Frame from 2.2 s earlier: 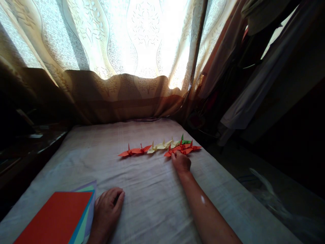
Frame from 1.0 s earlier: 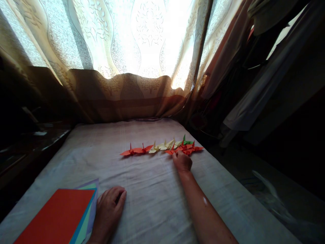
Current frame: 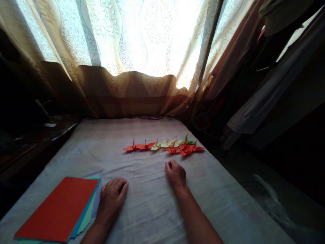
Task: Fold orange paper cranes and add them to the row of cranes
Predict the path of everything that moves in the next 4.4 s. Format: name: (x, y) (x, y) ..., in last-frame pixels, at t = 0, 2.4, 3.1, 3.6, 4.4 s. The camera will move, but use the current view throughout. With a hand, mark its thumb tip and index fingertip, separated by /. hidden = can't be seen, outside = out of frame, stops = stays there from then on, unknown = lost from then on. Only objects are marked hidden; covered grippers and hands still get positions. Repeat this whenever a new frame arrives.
orange paper sheet: (61, 207) hidden (122, 182) (129, 187) (128, 185)
right hand: (168, 163)/(168, 166) (151, 177)/(151, 177) (150, 175)/(150, 163) (149, 179)/(147, 165) (146, 189)/(144, 193)

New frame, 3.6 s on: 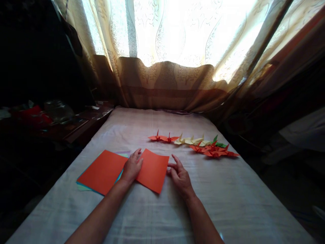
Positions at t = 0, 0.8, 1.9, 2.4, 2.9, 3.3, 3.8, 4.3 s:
left hand: (141, 159)/(142, 150) (139, 179)/(141, 180) (158, 193)/(157, 174) (157, 192)/(158, 173) (157, 191)/(157, 173) stops
right hand: (170, 168)/(170, 155) (167, 176)/(165, 180) (160, 163)/(158, 162) (159, 163)/(158, 163) (172, 162)/(169, 161) (161, 177)/(157, 172) (159, 181)/(157, 173) (170, 179)/(170, 171)

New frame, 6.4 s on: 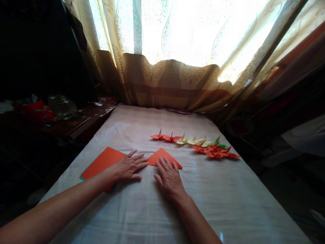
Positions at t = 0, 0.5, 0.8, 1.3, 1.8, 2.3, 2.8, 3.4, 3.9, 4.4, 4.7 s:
orange paper sheet: (162, 157) (161, 159) (160, 157) (161, 159) (160, 158) (163, 157) (155, 165) (156, 168) (154, 166) (152, 164) (151, 163)
left hand: (143, 179)/(149, 165) (140, 179)/(141, 166) (164, 180)/(163, 165) (156, 178)/(155, 166) (149, 171)/(149, 157) (152, 173)/(160, 167) (141, 170)/(148, 169) (142, 177)/(148, 174) (144, 175)/(152, 167) (159, 189)/(159, 171) (160, 188)/(158, 171)
right hand: (158, 174)/(157, 163) (166, 180)/(169, 166) (164, 179)/(167, 166) (169, 177)/(174, 165) (172, 164)/(171, 160) (169, 168)/(166, 168) (160, 181)/(157, 167) (170, 178)/(165, 177) (163, 165)/(163, 168) (161, 163)/(161, 160) (161, 163)/(161, 163)

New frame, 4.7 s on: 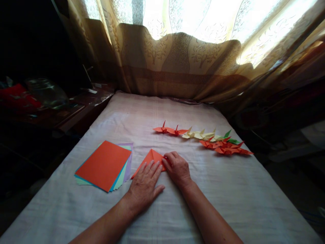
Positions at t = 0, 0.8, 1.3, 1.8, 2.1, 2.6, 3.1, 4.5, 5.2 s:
left hand: (164, 187)/(161, 167) (162, 185)/(161, 167) (162, 185)/(161, 167) (163, 184)/(160, 167) (161, 184)/(161, 166) (165, 186)/(164, 169) (144, 196)/(147, 175) (150, 170)/(146, 160) (148, 163)/(149, 151)
right hand: (164, 159)/(164, 159) (164, 160)/(163, 161) (174, 170)/(169, 164) (164, 178)/(161, 169) (167, 180)/(167, 167) (172, 179)/(172, 166) (173, 179)/(173, 165) (176, 178)/(177, 166) (180, 173)/(180, 159)

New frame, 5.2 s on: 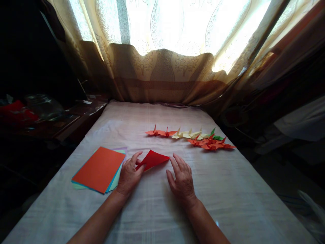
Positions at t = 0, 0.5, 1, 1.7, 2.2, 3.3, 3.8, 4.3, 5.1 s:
orange paper sheet: (152, 160) (151, 159) (156, 164) (158, 169) (158, 166) (159, 167) (159, 165) (161, 166) (161, 168)
left hand: (142, 164)/(142, 153) (142, 166)/(140, 151) (147, 178)/(149, 165) (144, 174)/(150, 167) (167, 189)/(168, 172) (170, 195)/(168, 173) (168, 195)/(168, 173) (169, 194)/(168, 173) (158, 196)/(162, 177)
right hand: (170, 169)/(169, 156) (161, 164)/(156, 164) (173, 179)/(166, 176) (175, 167)/(174, 167) (172, 161)/(172, 160) (174, 164)/(171, 159) (172, 174)/(169, 165) (170, 187)/(167, 175) (175, 188)/(173, 177)

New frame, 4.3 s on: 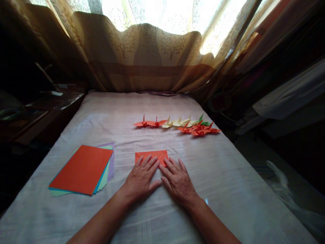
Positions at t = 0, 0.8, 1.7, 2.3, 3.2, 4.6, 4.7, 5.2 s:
orange paper sheet: (152, 157) (152, 160) (154, 160) (159, 161) (161, 169) (143, 163) (143, 164) (144, 161)
left hand: (161, 183)/(160, 163) (151, 187)/(154, 168) (150, 161)/(150, 151) (153, 157)/(155, 156) (152, 159)/(154, 160) (130, 172)/(129, 159) (130, 170)/(130, 156) (152, 184)/(151, 165)
right hand: (162, 177)/(159, 165) (167, 177)/(164, 166) (167, 176)/(164, 166) (172, 174)/(170, 161) (172, 165)/(166, 156) (159, 162)/(159, 164) (158, 160)/(159, 163) (159, 159)/(158, 152)

